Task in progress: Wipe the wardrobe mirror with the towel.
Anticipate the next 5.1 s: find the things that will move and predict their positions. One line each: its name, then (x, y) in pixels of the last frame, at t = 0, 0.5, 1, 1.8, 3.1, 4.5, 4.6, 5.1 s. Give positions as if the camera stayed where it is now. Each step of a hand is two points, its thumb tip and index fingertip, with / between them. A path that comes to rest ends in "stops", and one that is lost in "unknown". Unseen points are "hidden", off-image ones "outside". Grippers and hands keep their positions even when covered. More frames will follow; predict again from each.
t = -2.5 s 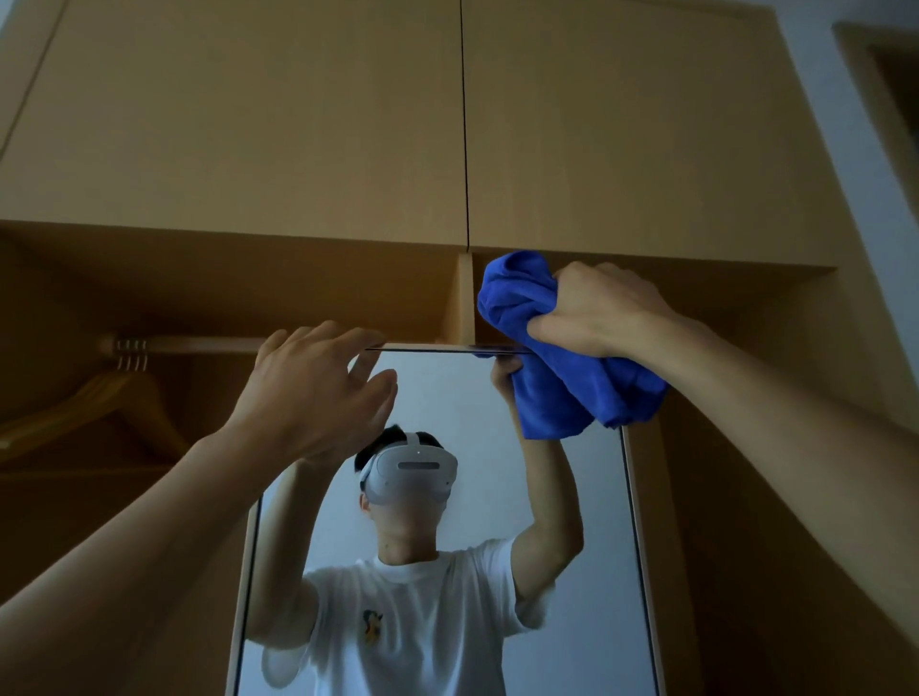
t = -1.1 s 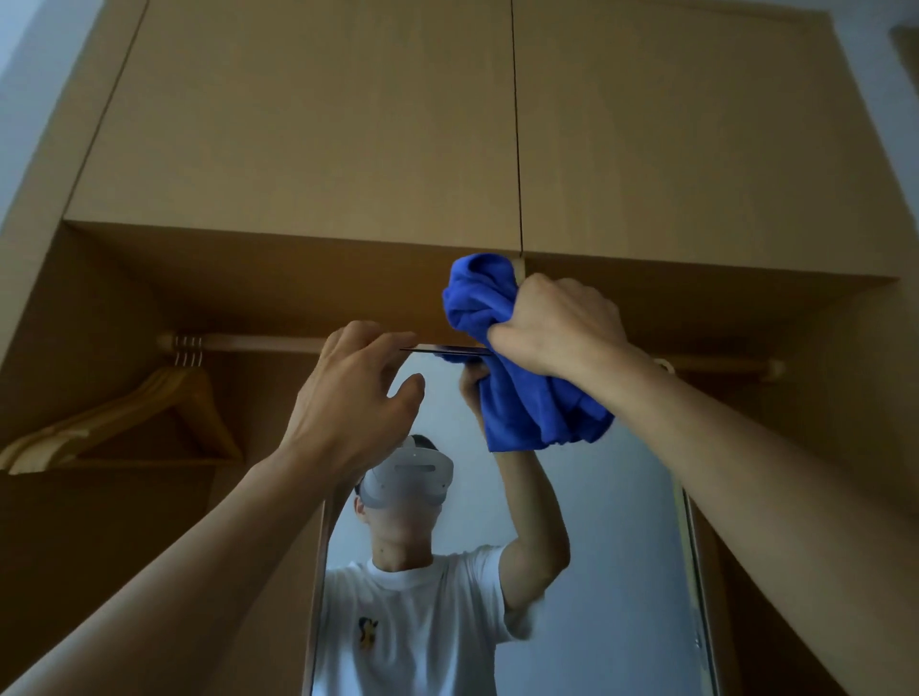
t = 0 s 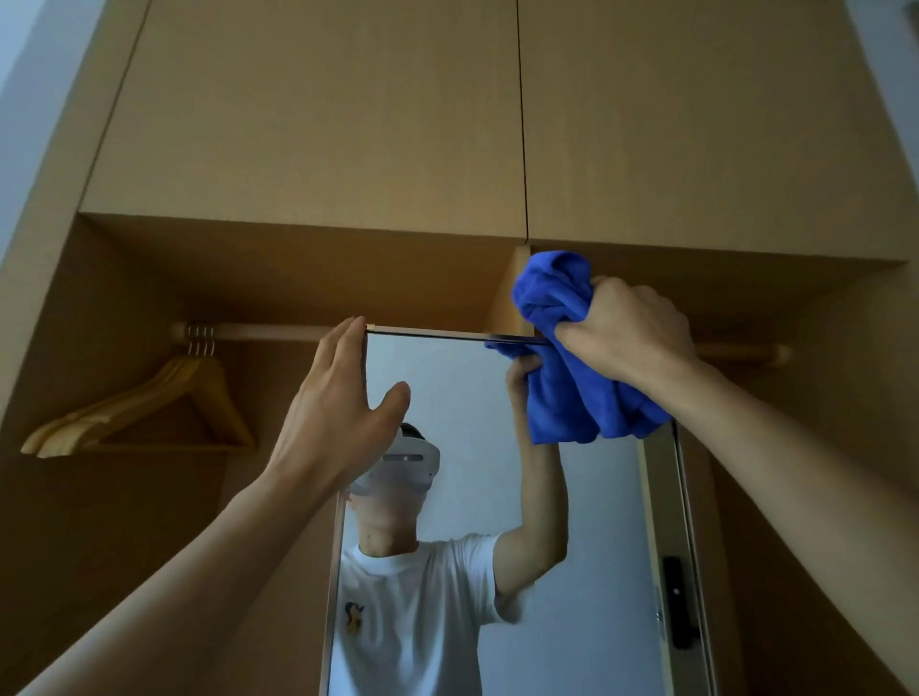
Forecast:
blue towel: (574, 359) (385, 344) (327, 386) (302, 518) (287, 641) outside outside outside
framed full-length mirror: (517, 538) (519, 550) (530, 592) (531, 633) (552, 650) outside outside outside
left hand: (403, 377)/(357, 307) (397, 446)/(368, 392) (391, 535)/(357, 461) outside/(343, 596) outside outside outside outside
right hand: (563, 319)/(585, 316) (378, 315)/(400, 303) (339, 382)/(319, 340) (327, 521)/(315, 485) (315, 651)/(301, 596) outside outside outside

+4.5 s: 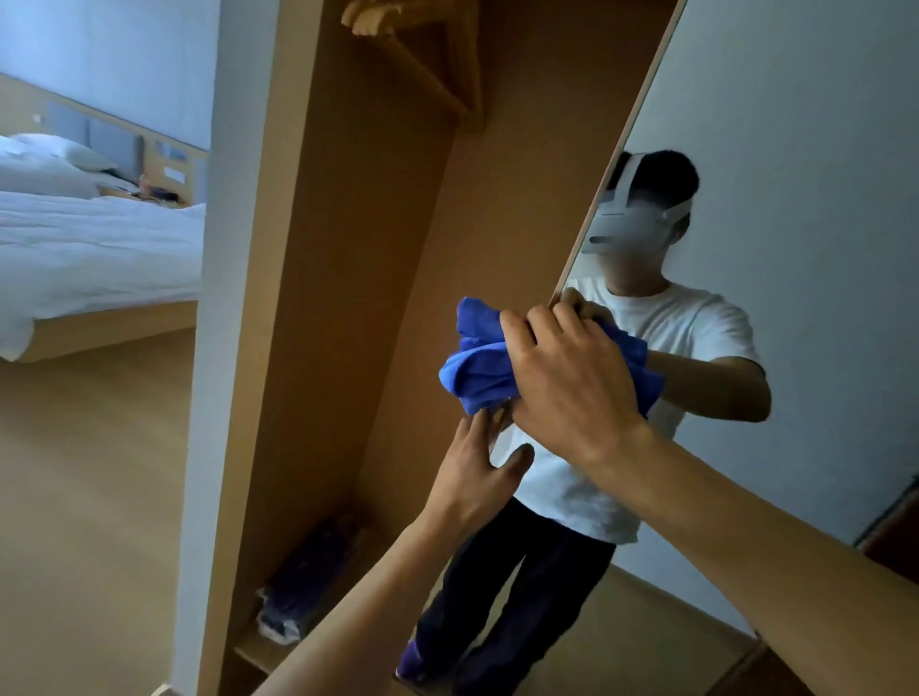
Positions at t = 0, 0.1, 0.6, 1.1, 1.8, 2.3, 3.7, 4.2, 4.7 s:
blue towel: (505, 362) (507, 340) (478, 429) (471, 443) (435, 508) (437, 481) (403, 580) (395, 601) (398, 609)
framed full-length mirror: (704, 373) (704, 367) (703, 379) (673, 415) (629, 448) (640, 443) (599, 522) (579, 543) (566, 561)
left hand: (527, 445)/(515, 398) (519, 461)/(519, 409) (494, 507)/(494, 483) (481, 535)/(478, 492) (465, 579)/(460, 559) (443, 612)/(435, 565) (425, 663)/(428, 625) (418, 685)/(415, 636) (389, 667)/(405, 641)
right hand: (521, 379)/(519, 333) (531, 361)/(525, 306) (503, 451)/(494, 402) (491, 481)/(489, 420) (454, 539)/(454, 481) (461, 503)/(463, 460) (422, 608)/(419, 544) (412, 621)/(408, 559) (413, 639)/(412, 570)

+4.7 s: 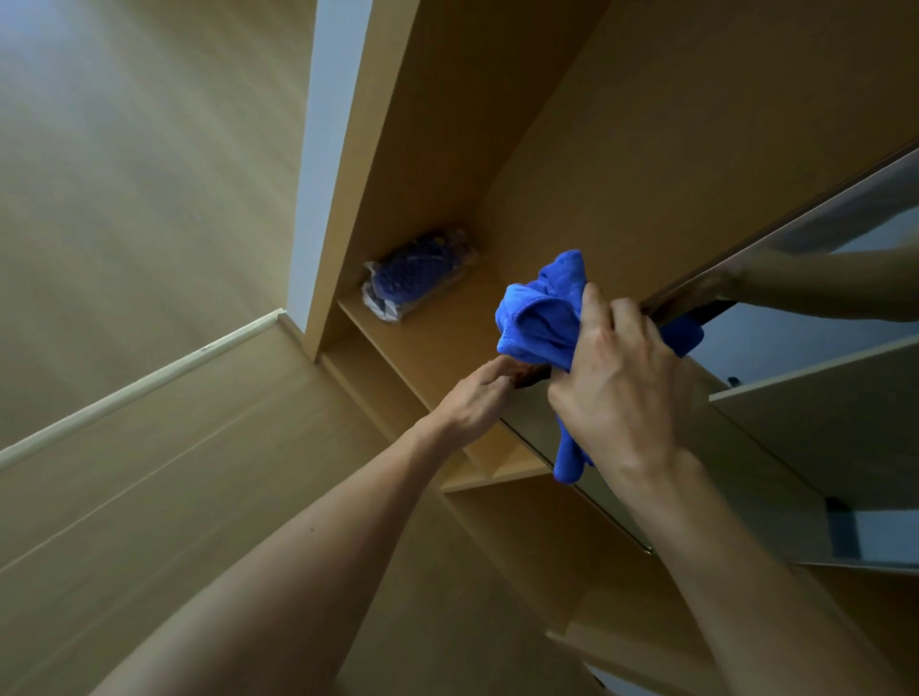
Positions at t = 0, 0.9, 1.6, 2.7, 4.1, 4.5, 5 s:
blue towel: (560, 327) (545, 344) (502, 373) hidden hidden (462, 448) (463, 435)
framed full-length mirror: (818, 373) outside (806, 358) hidden hidden (735, 386) (709, 397)
left hand: (508, 380)/(528, 365) (663, 263)/(680, 268) (662, 273)/(670, 279) unknown
right hand: (568, 367)/(596, 291) (561, 369)/(590, 329) (532, 380)/(534, 329) unknown

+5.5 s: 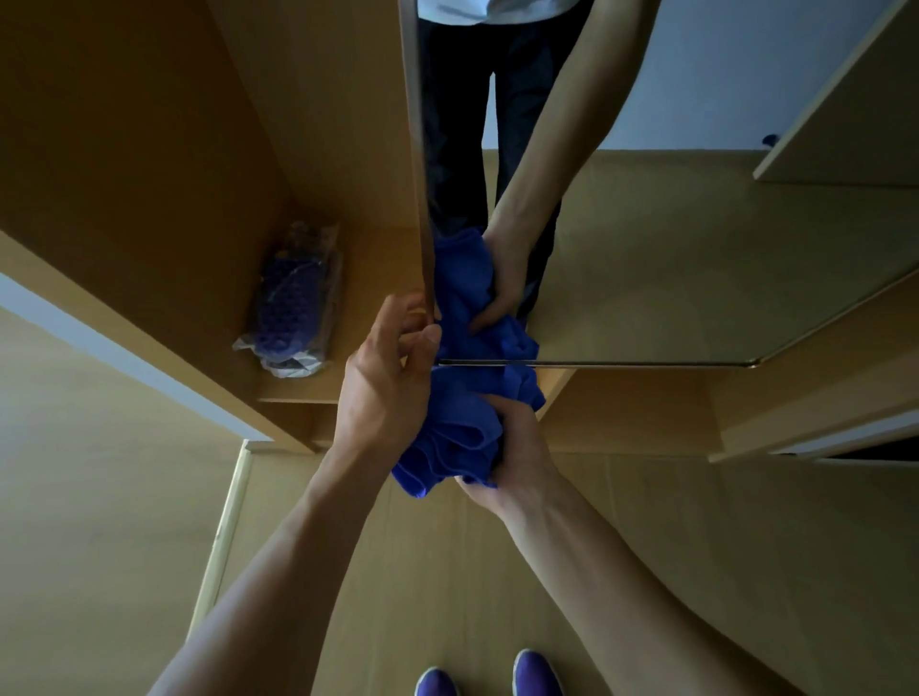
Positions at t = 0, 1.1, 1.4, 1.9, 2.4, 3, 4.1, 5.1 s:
blue towel: (459, 423) (511, 419) (611, 418) (503, 415) (623, 419) (667, 422) (784, 411) (828, 414)
framed full-length mirror: (646, 144) (641, 162) (627, 170) (635, 176) (621, 178) (616, 178) (698, 143) outside
left hand: (427, 326)/(432, 316) (437, 330)/(440, 331) (439, 328)/(444, 333) (438, 343)/(452, 345) (498, 372)/(416, 341) (604, 374)/(561, 360) (757, 381)/(777, 359) outside
right hand: (459, 400)/(440, 376) (515, 400)/(536, 401) (614, 399)/(626, 400) (506, 396)/(505, 390) (621, 398)/(634, 400) (669, 399)/(657, 388) (785, 393)/(788, 392) (834, 399)/(818, 394)

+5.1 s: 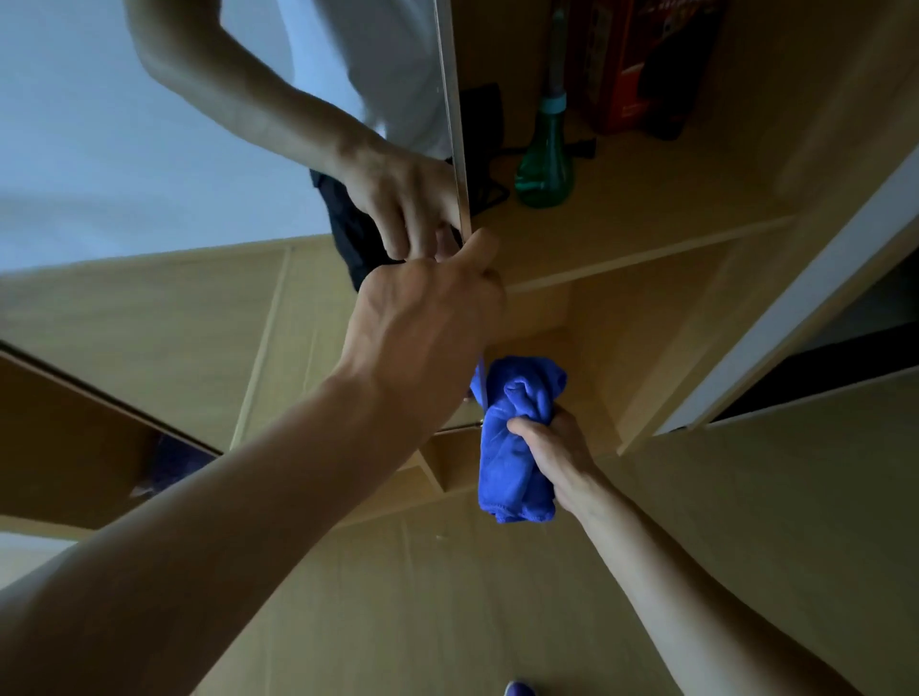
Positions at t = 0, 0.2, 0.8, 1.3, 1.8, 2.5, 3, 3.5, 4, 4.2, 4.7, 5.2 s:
blue towel: (514, 438) (511, 444) (513, 450) (510, 435) (512, 408) (492, 248) (506, 315) hidden (509, 29) outside hidden hidden
framed full-length mirror: (258, 179) (254, 175) (215, 145) (173, 92) outside outside hidden hidden hidden hidden hidden hidden
left hand: (444, 317)/(470, 291) (434, 310)/(468, 303) (441, 319)/(475, 313) (428, 327)/(470, 334) (397, 146)/(456, 153) outside unknown
right hand: (512, 426)/(508, 423) (509, 432)/(508, 426) (510, 436)/(508, 434) (509, 413)/(505, 411) (508, 389)/(509, 395) (494, 198)/(515, 216) (503, 254)/(490, 279) unknown

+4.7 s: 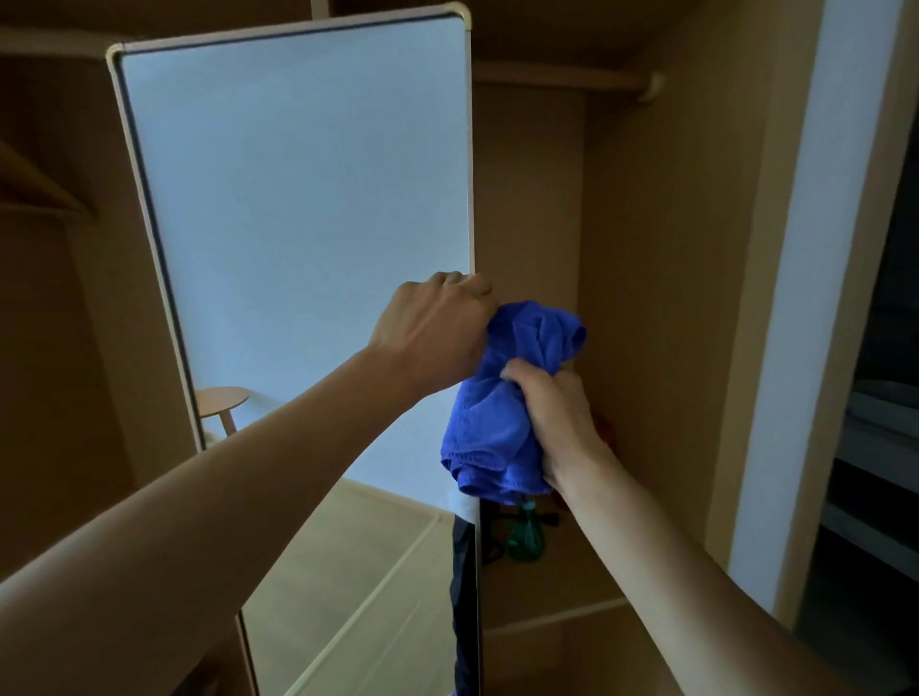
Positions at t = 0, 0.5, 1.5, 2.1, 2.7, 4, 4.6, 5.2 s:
blue towel: (505, 405) (507, 452) (505, 344) (508, 309) (513, 278) (519, 215) outside (469, 14)
framed full-length mirror: (330, 380) (330, 382) (328, 359) (333, 362) (326, 348) (306, 283) (311, 276) (302, 267)
left hand: (475, 311)/(478, 314) (471, 274)/(473, 282) (467, 215)/(478, 195) (466, 210)/(495, 172) (459, 186)/(496, 146) (383, 40)/(386, 0) (385, 65)/(388, 6) (200, 23)/(216, 52)
right hand: (503, 375)/(522, 386) (504, 420)/(515, 436) (502, 316)/(519, 323) (501, 282)/(515, 287) (499, 249)/(523, 257) (501, 189)/(527, 185) outside (436, 9)/outside

